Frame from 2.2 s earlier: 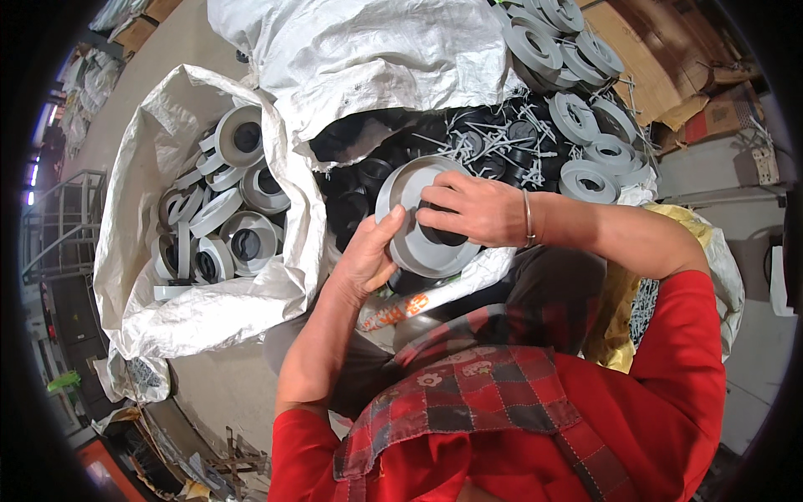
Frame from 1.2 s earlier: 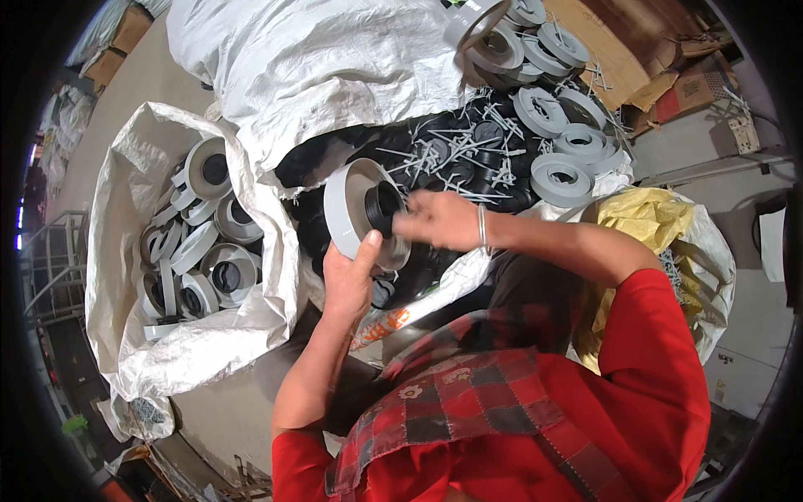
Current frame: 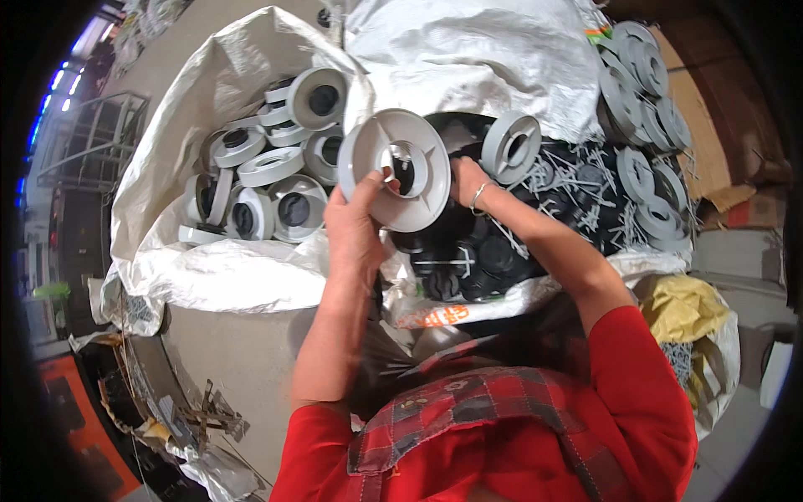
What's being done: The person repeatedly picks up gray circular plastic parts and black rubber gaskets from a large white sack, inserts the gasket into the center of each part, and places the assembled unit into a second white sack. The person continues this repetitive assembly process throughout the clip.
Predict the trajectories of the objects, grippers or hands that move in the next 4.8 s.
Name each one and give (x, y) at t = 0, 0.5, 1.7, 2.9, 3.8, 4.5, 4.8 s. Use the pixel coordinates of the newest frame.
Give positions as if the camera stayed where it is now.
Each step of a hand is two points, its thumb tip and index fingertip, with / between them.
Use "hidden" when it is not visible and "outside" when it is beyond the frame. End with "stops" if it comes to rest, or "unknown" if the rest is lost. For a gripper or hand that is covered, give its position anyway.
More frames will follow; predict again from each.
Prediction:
gray plastic ring: (395, 169) (427, 175) (448, 202) (213, 140) stops
black rubber gasket: hidden (466, 193) (485, 201) hidden hidden hidden hidden
gray plastic ring: (511, 147) (511, 147) (511, 147) (386, 173) (478, 207) (466, 202) (469, 210)
black rubber gasket: hidden hidden hidden (448, 181) (483, 208) (475, 204) (479, 216)
left hand: (359, 179)/(365, 172) (409, 185)/(401, 170) (460, 231)/(457, 197) (401, 183)/(389, 182) (457, 206)/(471, 201) (471, 221)/(463, 203) (479, 234)/(475, 219)
right hand: (433, 183)/(439, 177) (451, 183)/(449, 184) (480, 218)/(484, 200) (459, 173)/(460, 166) (501, 236)/(481, 183) (474, 219)/(477, 197) (481, 208)/(482, 231)

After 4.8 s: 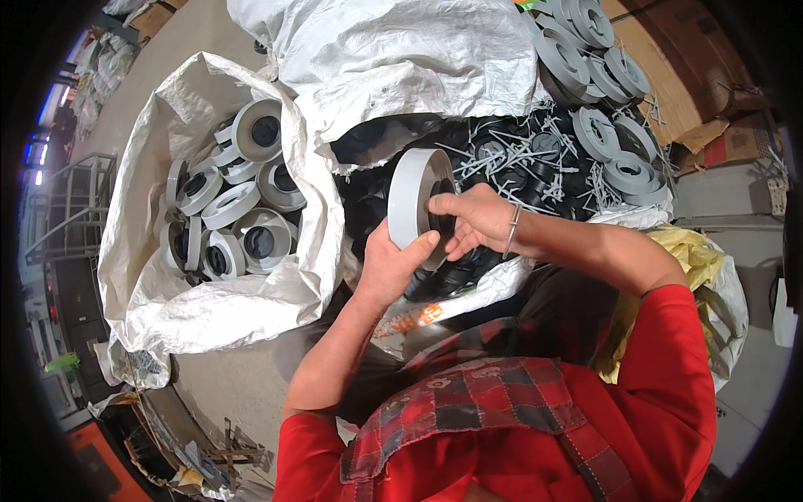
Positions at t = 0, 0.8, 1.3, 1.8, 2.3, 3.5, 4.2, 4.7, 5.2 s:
gray plastic ring: (420, 207) (416, 213) (423, 208) (219, 169) (226, 181) stops
black rubber gasket: (442, 208) (433, 217) (441, 209) (231, 161) (220, 177) stops
gray plastic ring: hidden (572, 59) (572, 59) (573, 52) (472, 178) (449, 203) (400, 189) (192, 205) (192, 205)
black rubber gasket: hidden hidden hidden hidden hidden (467, 204) (434, 189) hidden hidden
gray plastic ring: (596, 134) (596, 134) (596, 134) (596, 134) (596, 134) (596, 134) (596, 134) (587, 131) (395, 192)
left hand: (431, 230)/(427, 215) (434, 236)/(422, 214) (440, 223)/(430, 209) (274, 176)/(196, 180) (427, 204)/(432, 204) (426, 201)/(443, 194) (423, 220)/(404, 201) (397, 195)/(376, 174) (380, 207)/(385, 197)
right hand: (430, 203)/(439, 225) (433, 213)/(431, 216) (446, 223)/(446, 191) (534, 77)/(561, 48) (487, 241)/(470, 205) (473, 230)/(450, 187) (463, 169)/(469, 231) (571, 148)/(583, 141) (427, 124)/(433, 134)

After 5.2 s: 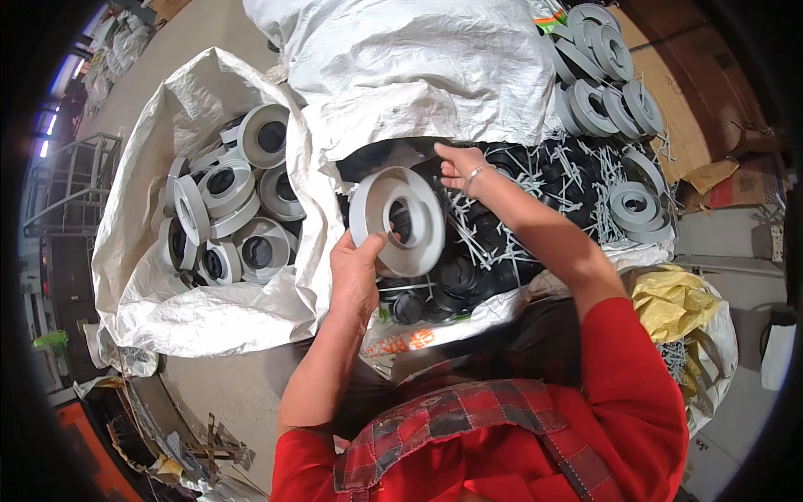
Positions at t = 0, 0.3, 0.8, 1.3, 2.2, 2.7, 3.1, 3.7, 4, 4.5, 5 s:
gray plastic ring: (398, 221) (361, 222) (428, 236) (422, 229) (290, 235) stops
black rubber gasket: hidden (414, 179) (446, 233) (445, 227) (299, 235) (299, 235) (299, 235) (299, 235) (299, 235) (299, 235) hidden
gray plastic ring: (635, 206) (635, 206) (635, 206) (635, 206) (507, 222) (372, 223) (360, 200) (412, 223) (432, 240) (428, 226) (210, 186)
black rubber gasket: hidden hidden hidden hidden hidden hidden (491, 172) (434, 222) (449, 245) (451, 231) hidden
left hand: (381, 234)/(387, 223) (369, 224)/(362, 214) (406, 235)/(420, 227) (423, 241)/(420, 223) (435, 241)/(437, 241) (375, 220)/(363, 212) (400, 228)/(370, 205) (389, 225)/(404, 211) (403, 227)/(423, 227) (423, 245)/(421, 238) (259, 204)/(190, 207)
right hand: (436, 146)/(441, 157) (423, 191)/(432, 189) (453, 261)/(435, 204) (449, 256)/(456, 209) (523, 269)/(522, 244) (514, 174)/(517, 173) (487, 175)/(488, 171) (434, 258)/(432, 185) (466, 252)/(435, 235) (439, 233)/(455, 243) (557, 211)/(573, 189)

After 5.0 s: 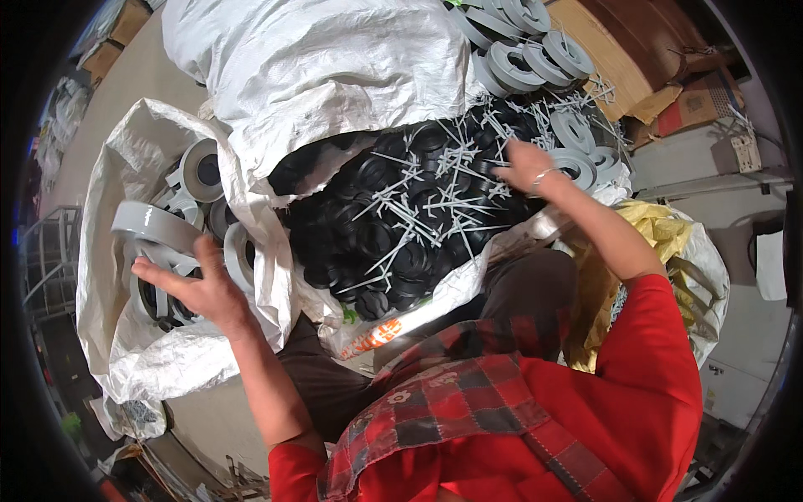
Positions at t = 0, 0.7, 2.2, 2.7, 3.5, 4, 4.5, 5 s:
gray plastic ring: (158, 230) (222, 231) stops
gray plastic ring: (571, 169) (337, 230) (369, 233) (355, 228) (201, 169) stops
black rubber gasket: hidden hidden (396, 226) (369, 223) (202, 168) stops
gray plastic ring: (571, 131) (571, 131) (571, 131) (571, 131) (536, 136) (299, 227) (329, 230) (362, 237)
black rubber gasket: hidden hidden hidden hidden hidden (367, 174) (343, 218) (375, 237)
left hand: (196, 234)/(143, 253) (331, 233)/(329, 228) (347, 240)/(360, 223) (353, 242)/(351, 225) (347, 228)/(330, 207) (322, 227)/(314, 225) (314, 233)/(327, 219) (335, 240)/(356, 231)
right hand: (494, 173)/(508, 148) (414, 150)/(418, 138) (400, 258)/(362, 211) (367, 237)/(374, 198) (534, 146)/(533, 145) (374, 181)/(369, 174) (363, 242)/(350, 216) (396, 250)/(350, 213)

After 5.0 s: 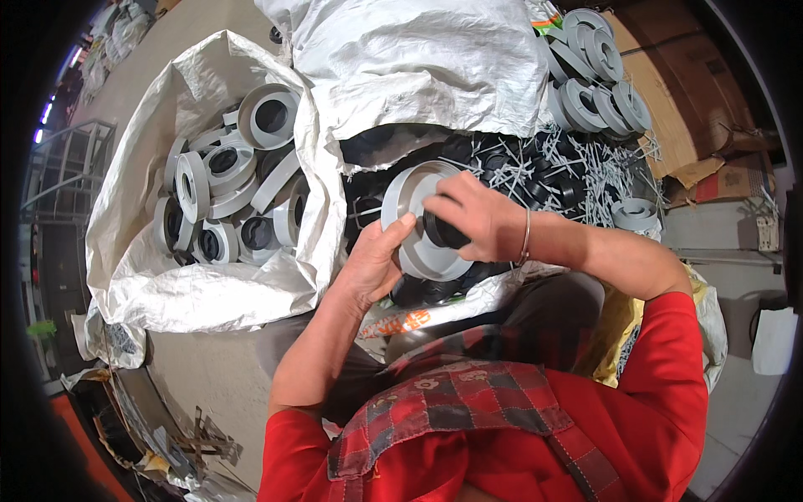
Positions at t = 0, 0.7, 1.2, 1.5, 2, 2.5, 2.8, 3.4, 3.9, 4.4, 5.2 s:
gray plastic ring: (430, 220) (386, 196) (235, 110) (235, 110) (235, 110) (235, 110) (235, 110) (235, 110) hidden hidden hidden
black rubber gasket: (447, 222) (419, 192) (254, 175) hidden hidden hidden hidden hidden hidden hidden hidden
bunch of gray plastic rings: (600, 107) (600, 107) (602, 109) (604, 128) (591, 120) hidden hidden hidden hidden hidden hidden
bunch of gray plastic rings: (585, 48) (585, 48) (585, 48) (585, 48) (586, 51) (580, 68) (580, 68) (574, 107) hidden hidden hidden
left hand: (410, 214)/(426, 213) (402, 224)/(387, 205) (358, 180)/(327, 138) (390, 173)/(371, 130) (414, 185)/(406, 146) (430, 199)/(422, 163) (442, 210)/(435, 169) (436, 203)/(427, 169) (437, 185)/(423, 143) (266, 245)/(231, 201) (303, 242)/(296, 204)
right hand: (458, 241)/(430, 193) (437, 199)/(445, 211) (596, 111)/(616, 96) (601, 157)/(613, 127) (568, 50)/(593, 35) (604, 174)/(589, 142) (585, 158)/(576, 137) (551, 97)/(563, 89) (550, 214)/(548, 195) (337, 184)/(364, 188) (498, 177)/(510, 164)

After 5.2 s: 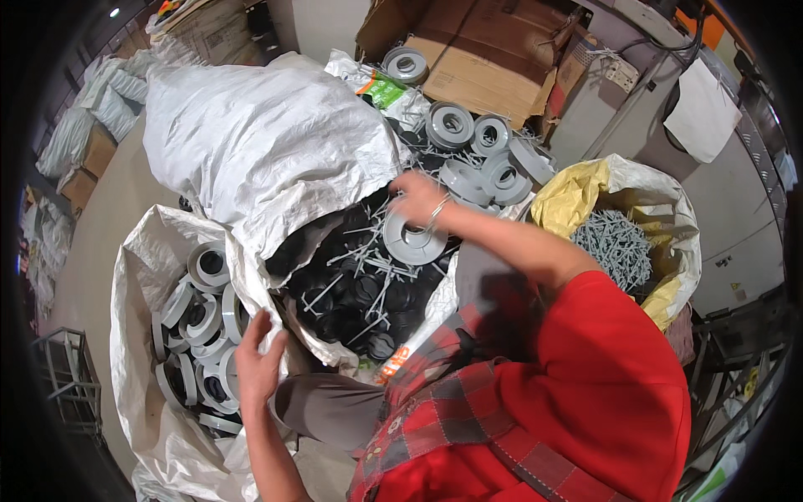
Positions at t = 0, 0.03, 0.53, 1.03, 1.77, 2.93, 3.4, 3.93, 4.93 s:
gray plastic ring: (414, 235) (414, 235) (410, 231) (366, 272) (308, 301) (320, 298) (325, 300) (331, 304) (183, 388)
black rubber gasket: hidden hidden hidden hidden (318, 291) (341, 290) (344, 292) (350, 298) (182, 390)
gray plastic ring: hidden hidden (457, 185) (402, 242) (388, 242) (388, 242) (388, 242) (388, 242) (341, 271)
left hand: (276, 337)/(259, 315) (293, 330)/(278, 307) (423, 270)/(418, 238) (387, 285)/(368, 285) (290, 300)/(299, 293) (324, 305)/(324, 295) (319, 307)/(318, 294) (318, 308)/(323, 296) (296, 307)/(294, 303)
right hand: (385, 218)/(389, 205) (414, 193)/(422, 176) (506, 146)/(503, 159) (380, 220)/(378, 210) (331, 293)/(337, 290) (325, 289)/(343, 290) (354, 313)/(337, 269) (351, 312)/(334, 284) (348, 255)/(361, 242)

